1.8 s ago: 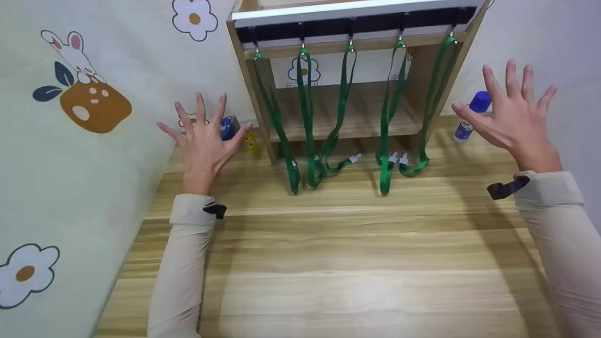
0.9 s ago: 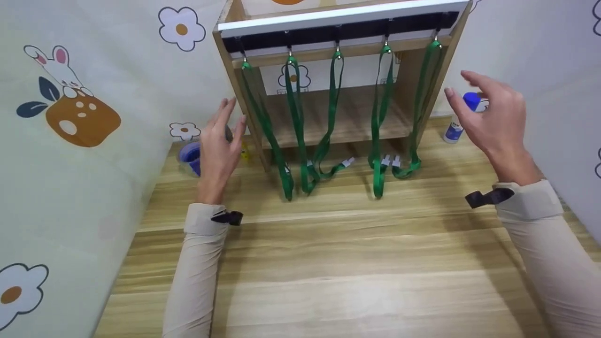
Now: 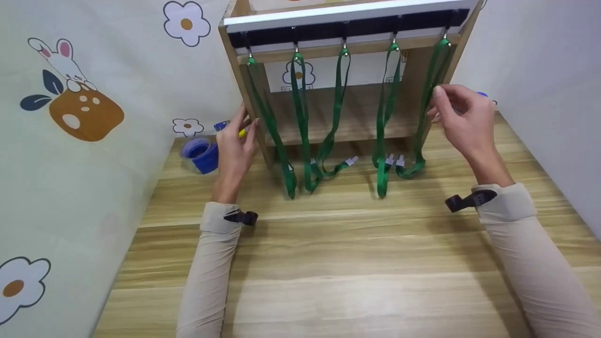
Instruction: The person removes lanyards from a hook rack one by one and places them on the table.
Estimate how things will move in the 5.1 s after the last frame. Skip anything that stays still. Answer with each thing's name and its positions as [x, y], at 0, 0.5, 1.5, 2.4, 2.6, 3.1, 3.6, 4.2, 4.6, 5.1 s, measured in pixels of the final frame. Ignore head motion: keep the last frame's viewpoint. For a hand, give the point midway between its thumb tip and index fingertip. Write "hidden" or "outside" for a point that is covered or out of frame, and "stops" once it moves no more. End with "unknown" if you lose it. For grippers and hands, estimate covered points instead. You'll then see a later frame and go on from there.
green lanyard: [424, 111] [421, 110] [429, 117] [431, 115] [434, 112] [433, 137] [422, 163] [432, 169] [440, 155] [451, 142]
right hand: [430, 94] [420, 101] [435, 94] [433, 104] [437, 96] [441, 107] [425, 127] [439, 132] [456, 118] [477, 98]

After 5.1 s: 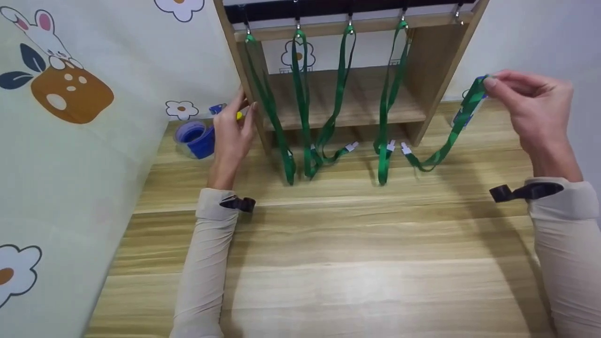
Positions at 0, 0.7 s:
green lanyard: [456, 129] [478, 74]
right hand: [486, 82] [518, 4]

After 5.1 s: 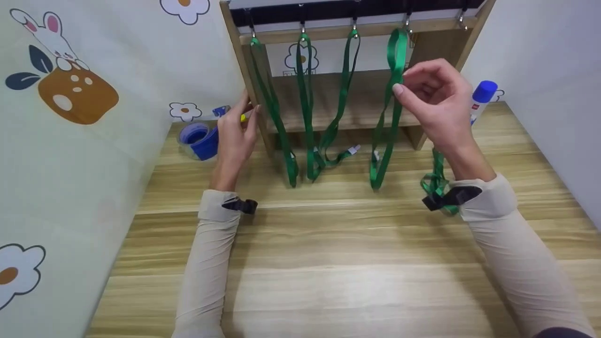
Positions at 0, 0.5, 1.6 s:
green lanyard: [392, 111] [385, 153] [400, 125]
right hand: [398, 85] [397, 107] [419, 76]

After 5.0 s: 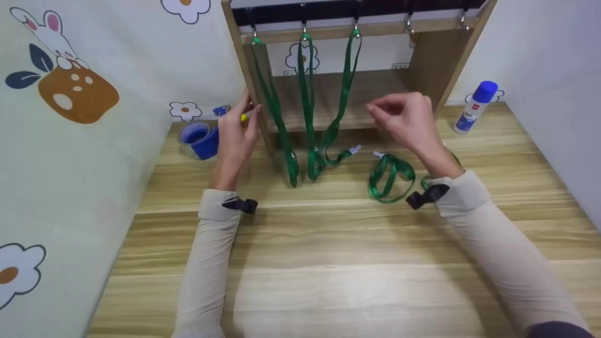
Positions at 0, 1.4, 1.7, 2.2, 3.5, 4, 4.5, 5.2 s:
green lanyard: [342, 107] [345, 155] [346, 152] [346, 161] [342, 171] [342, 171] [338, 178] [338, 178]
right hand: [364, 111] [346, 136] [350, 126] [349, 137] [347, 154] [351, 149] [320, 114] [302, 99]

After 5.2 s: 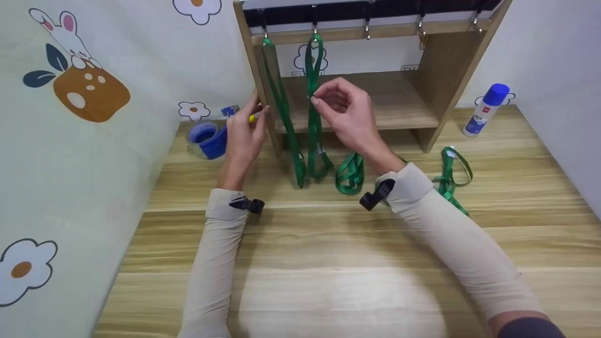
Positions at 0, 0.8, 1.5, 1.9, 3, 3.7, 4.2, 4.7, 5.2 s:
green lanyard: [314, 111] [315, 155] [318, 161] [318, 163] [316, 178] [313, 194] [315, 190] stops
right hand: [311, 100] [305, 124] [316, 129] [314, 135] [304, 158] [308, 162] [324, 154] [326, 152] [381, 114]

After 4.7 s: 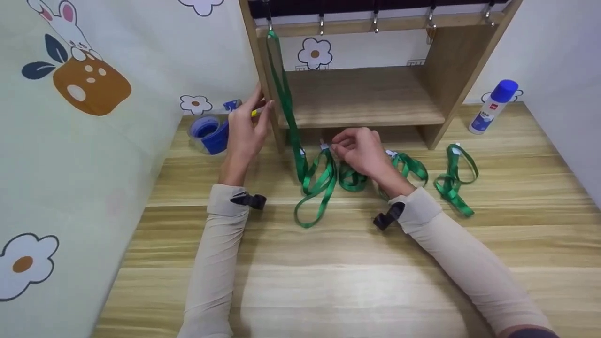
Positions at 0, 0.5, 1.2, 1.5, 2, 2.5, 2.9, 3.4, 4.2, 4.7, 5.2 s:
green lanyard: [287, 108] [287, 108] [287, 108] [287, 108] [290, 109] [273, 102] [252, 95] [254, 96] [270, 120] [269, 131] [268, 167]
left hand: [266, 93] [265, 95] [260, 95] [267, 96] [289, 117] [261, 103] [236, 87] [243, 85] [251, 82] [252, 109] [265, 148]
right hand: [330, 148] [387, 110] [465, 90] [457, 95] stops

